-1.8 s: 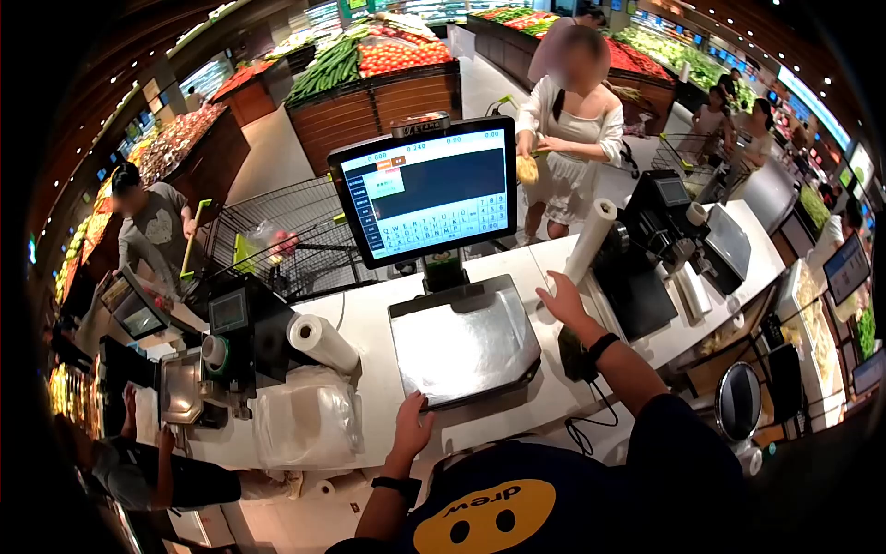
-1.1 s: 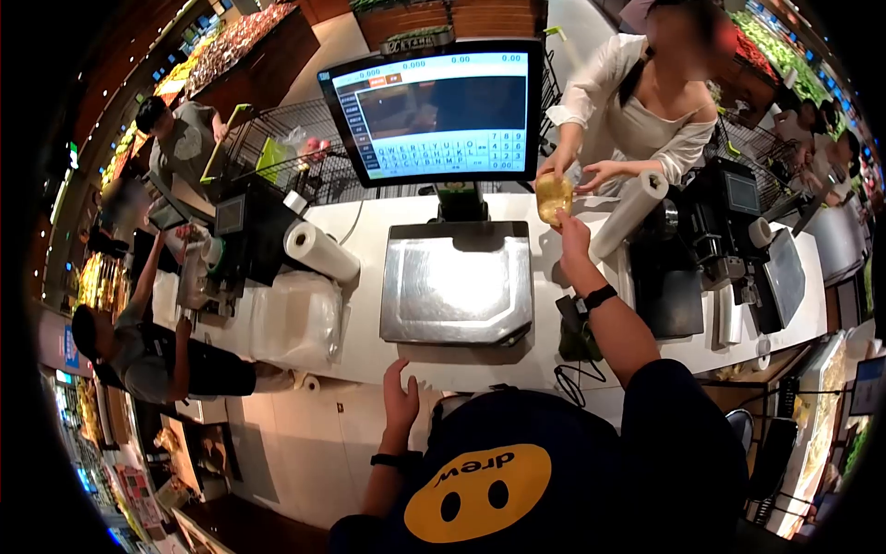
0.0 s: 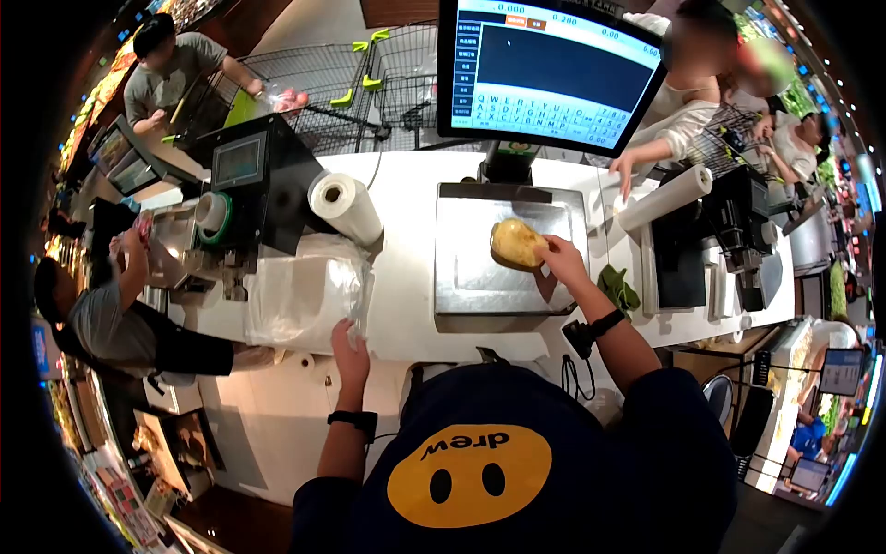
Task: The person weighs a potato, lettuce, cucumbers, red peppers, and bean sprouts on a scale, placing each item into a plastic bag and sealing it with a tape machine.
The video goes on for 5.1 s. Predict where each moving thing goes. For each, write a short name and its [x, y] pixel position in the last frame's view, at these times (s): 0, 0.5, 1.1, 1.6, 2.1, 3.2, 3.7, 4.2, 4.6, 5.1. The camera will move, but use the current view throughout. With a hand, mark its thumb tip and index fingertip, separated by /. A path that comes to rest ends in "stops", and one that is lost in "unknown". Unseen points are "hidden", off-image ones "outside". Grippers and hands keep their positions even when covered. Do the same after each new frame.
yellow potato: [518, 244] [521, 238] [521, 238] [521, 238] [521, 238] [521, 238] [521, 238] [512, 229] [527, 223] [518, 238]
clear plastic bag: hidden hidden hidden [319, 289] [393, 298] [460, 296] [557, 295] [521, 251] [528, 236] [528, 240]
left hand: [358, 337]/[351, 322] [320, 298]/[298, 284] [307, 301]/[300, 285] [303, 290]/[313, 278] [368, 279]/[367, 257] [422, 290]/[423, 282] [554, 343]/[553, 337] [507, 277]/[511, 280] [500, 261]/[517, 262] [475, 235]/[481, 235]
right hand: [536, 249]/[537, 241] [522, 157]/[533, 130] [482, 99]/[493, 76] [404, 299]/[418, 299] [397, 287]/[393, 290] [504, 263]/[502, 276] [573, 262]/[570, 238] [508, 248]/[520, 203] [522, 248]/[539, 193] [546, 253]/[557, 211]

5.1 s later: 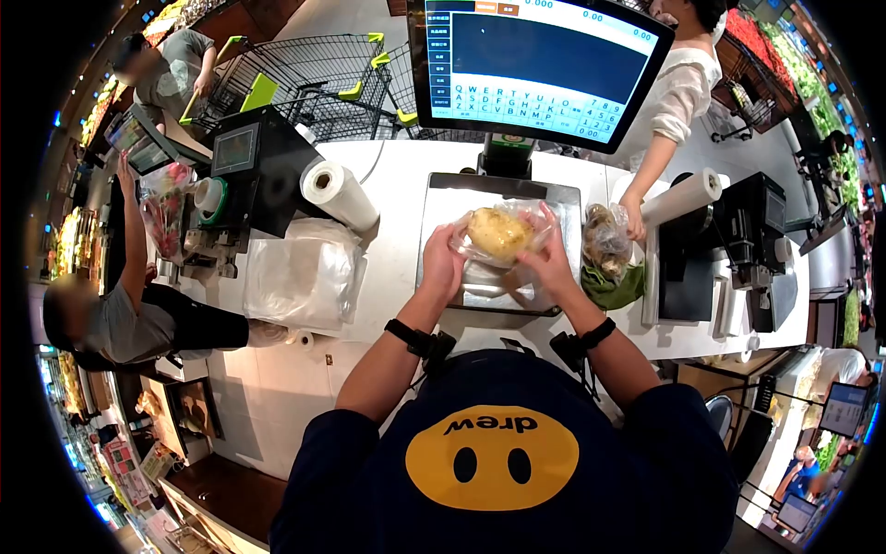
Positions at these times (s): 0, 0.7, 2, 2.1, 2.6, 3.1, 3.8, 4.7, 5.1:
yellow potato: [497, 233] [482, 231] hidden hidden [447, 298] [468, 314] [514, 344] [341, 339] [314, 325]
clear plastic bag: [504, 235] [491, 230] [375, 244] [381, 237] [440, 290] [454, 308] [501, 345] [329, 325] [235, 272]
white price label: hidden hidden hidden hidden hidden hidden [531, 288] [331, 308] hidden
left hand: [450, 227]/[457, 227] [425, 224]/[419, 234] [448, 255]/[446, 214] [436, 228]/[437, 214] [393, 226]/[394, 250] [390, 256]/[394, 287] [432, 282]/[439, 322] [315, 301]/[316, 299] [217, 254]/[223, 258]
right hand: [520, 250]/[539, 207] [553, 217]/[552, 211] [388, 255]/[378, 241] [391, 267]/[377, 239] [565, 321]/[569, 314] [567, 324]/[568, 325] [547, 280]/[549, 280] [328, 321]/[325, 306] [251, 277]/[252, 263]

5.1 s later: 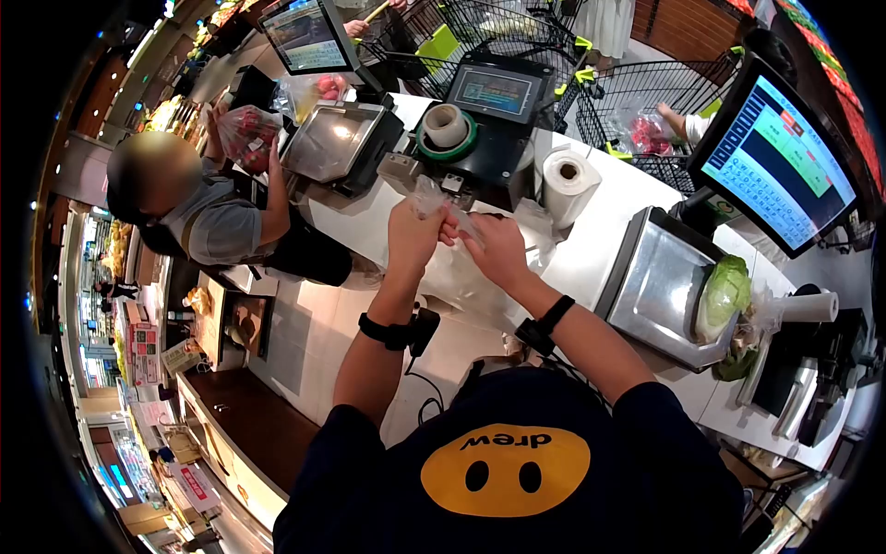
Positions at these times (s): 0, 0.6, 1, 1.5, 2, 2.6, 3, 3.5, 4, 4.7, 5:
yellow potato: [543, 321] [501, 289] [477, 269] [599, 250] [614, 206] stops
clear plastic bag: [450, 229] [443, 241] [468, 253] [596, 249] [608, 210] stops
clear plastic bag: hidden hidden hidden hidden hidden hidden hidden [535, 269] [669, 334] [688, 365] [681, 354]
left hand: [449, 201]/[450, 208] [428, 198]/[431, 203] [418, 214]/[420, 201] [431, 272]/[437, 270] [451, 282]/[447, 273] [476, 260]/[475, 237] [460, 254]/[463, 235] [500, 269]/[510, 251] [655, 326]/[657, 304] [658, 353]/[653, 355] [652, 328]/[651, 337]
right hand: [464, 241]/[472, 226] [459, 234]/[463, 227] [479, 246]/[485, 248] [619, 227]/[614, 239] [617, 205]/[625, 208] [749, 196]/[768, 183] [790, 191]/[809, 192] [680, 275]/[679, 266] [687, 346]/[677, 334] [717, 360]/[718, 363] [701, 373]/[701, 362]

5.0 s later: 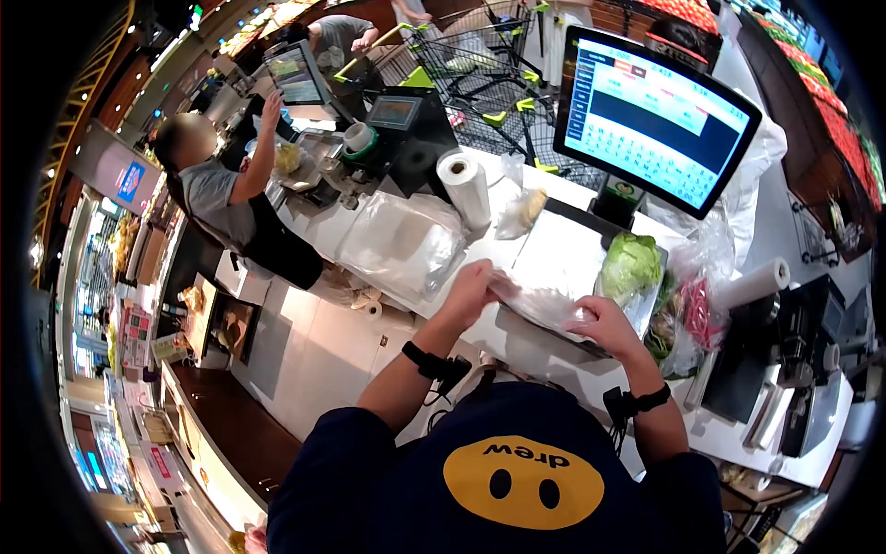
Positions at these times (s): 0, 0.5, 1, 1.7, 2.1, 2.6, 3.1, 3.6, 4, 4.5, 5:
green lettuce head: [629, 269] [629, 269] [627, 273] [606, 290] [578, 298] [572, 291] [548, 300] [542, 284] [544, 290] [552, 250] [545, 243]
clear plastic bag: [537, 301] [534, 293] [533, 266] [527, 223] [591, 206] [587, 231] [568, 256] [553, 248] [548, 262] [553, 269] [557, 238]
left hand: [499, 272]/[497, 279] [495, 270]/[507, 270] [522, 261]/[523, 262] [520, 242]/[513, 234] [564, 230]/[578, 214] [561, 259]/[565, 227] [538, 275]/[538, 273] [517, 269]/[522, 263] [525, 290]/[528, 283] [519, 240]/[508, 253] [486, 217]/[476, 226]
right hand: [568, 324]/[571, 314] [565, 320]/[564, 306] [618, 285]/[619, 239] [622, 303]/[608, 266] [599, 257]/[586, 235] [589, 246]/[607, 224] [556, 258]/[562, 234] [580, 247]/[597, 237] [575, 266]/[583, 274] [590, 242]/[599, 237] [617, 212]/[615, 212]

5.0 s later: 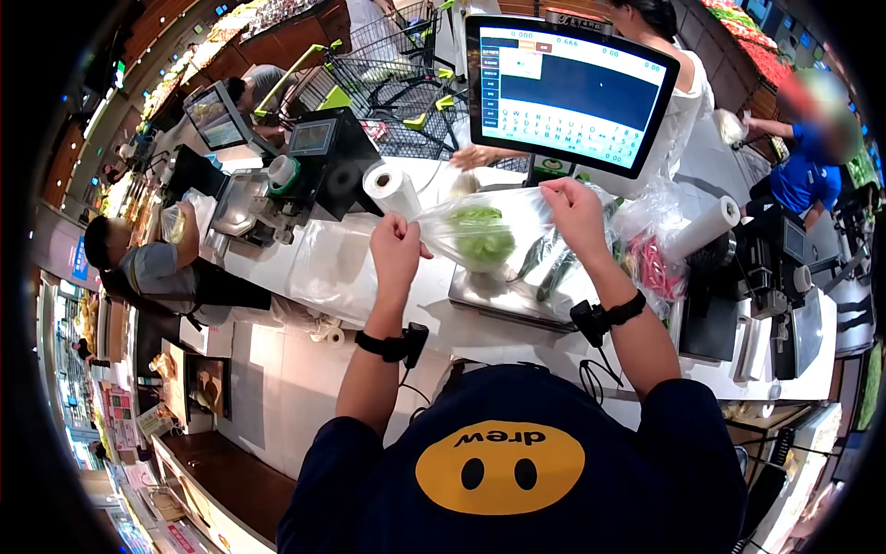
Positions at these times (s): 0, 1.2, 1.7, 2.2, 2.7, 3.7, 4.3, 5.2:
green lettuce head: [480, 235] [500, 242] [498, 256] [494, 256] [500, 266] [474, 284] [459, 300] [299, 238]
clear plastic bag: [487, 229] [490, 234] [487, 243] [486, 249] [497, 268] [484, 294] [459, 306] [295, 246]
left hand: [414, 223]/[406, 235] [434, 218]/[442, 212] [442, 220]/[445, 198] [489, 240]/[482, 211] [450, 221]/[476, 238] [405, 249]/[408, 283] [395, 257]/[398, 289] [292, 220]/[290, 225]
right hand: [543, 189]/[542, 190] [530, 186]/[522, 195] [512, 236]/[517, 234] [485, 215]/[500, 213] [572, 233]/[577, 212] [568, 324]/[578, 321] [516, 250]/[534, 219] [302, 247]/[305, 226]

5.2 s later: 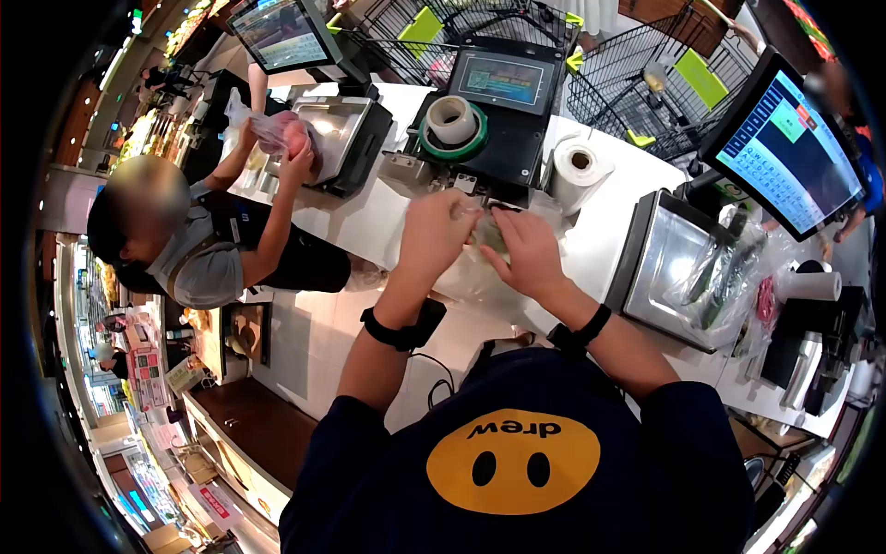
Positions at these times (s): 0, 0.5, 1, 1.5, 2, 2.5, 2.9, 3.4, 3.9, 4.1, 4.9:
green lettuce head: [489, 238] [495, 240] [500, 242] [557, 254] [678, 255] [706, 206] [707, 190] [699, 166] [664, 173] [660, 181] [691, 192]
clear plastic bag: [480, 249] [461, 231] [488, 250] [554, 263] [677, 261] [706, 215] [710, 188] [700, 164] [664, 171] [659, 184] [689, 197]
cucumbers in clear bag: [713, 274] [713, 274] [713, 274] [713, 274] [713, 274] [713, 274] [713, 274] [719, 271] [738, 286] [737, 285] [725, 276]
left hand: [481, 211]/[470, 215] [459, 207]/[441, 211] [463, 207]/[444, 214] [526, 228]/[508, 235] [637, 209]/[624, 222] [699, 134]/[687, 142] [702, 116]/[690, 120] [689, 102]/[678, 104] [647, 116]/[639, 120] [643, 147]/[635, 149] [705, 315]/[715, 273]
right hand: [486, 250]/[498, 221] [464, 249]/[474, 238] [505, 254]/[516, 215] [769, 175]/[792, 167] [801, 254]/[814, 251] [755, 369]/[757, 365] [753, 352]/[751, 350] [731, 342]/[729, 349] [718, 366]/[715, 370] [716, 363]/[711, 365] [757, 287]/[767, 280]

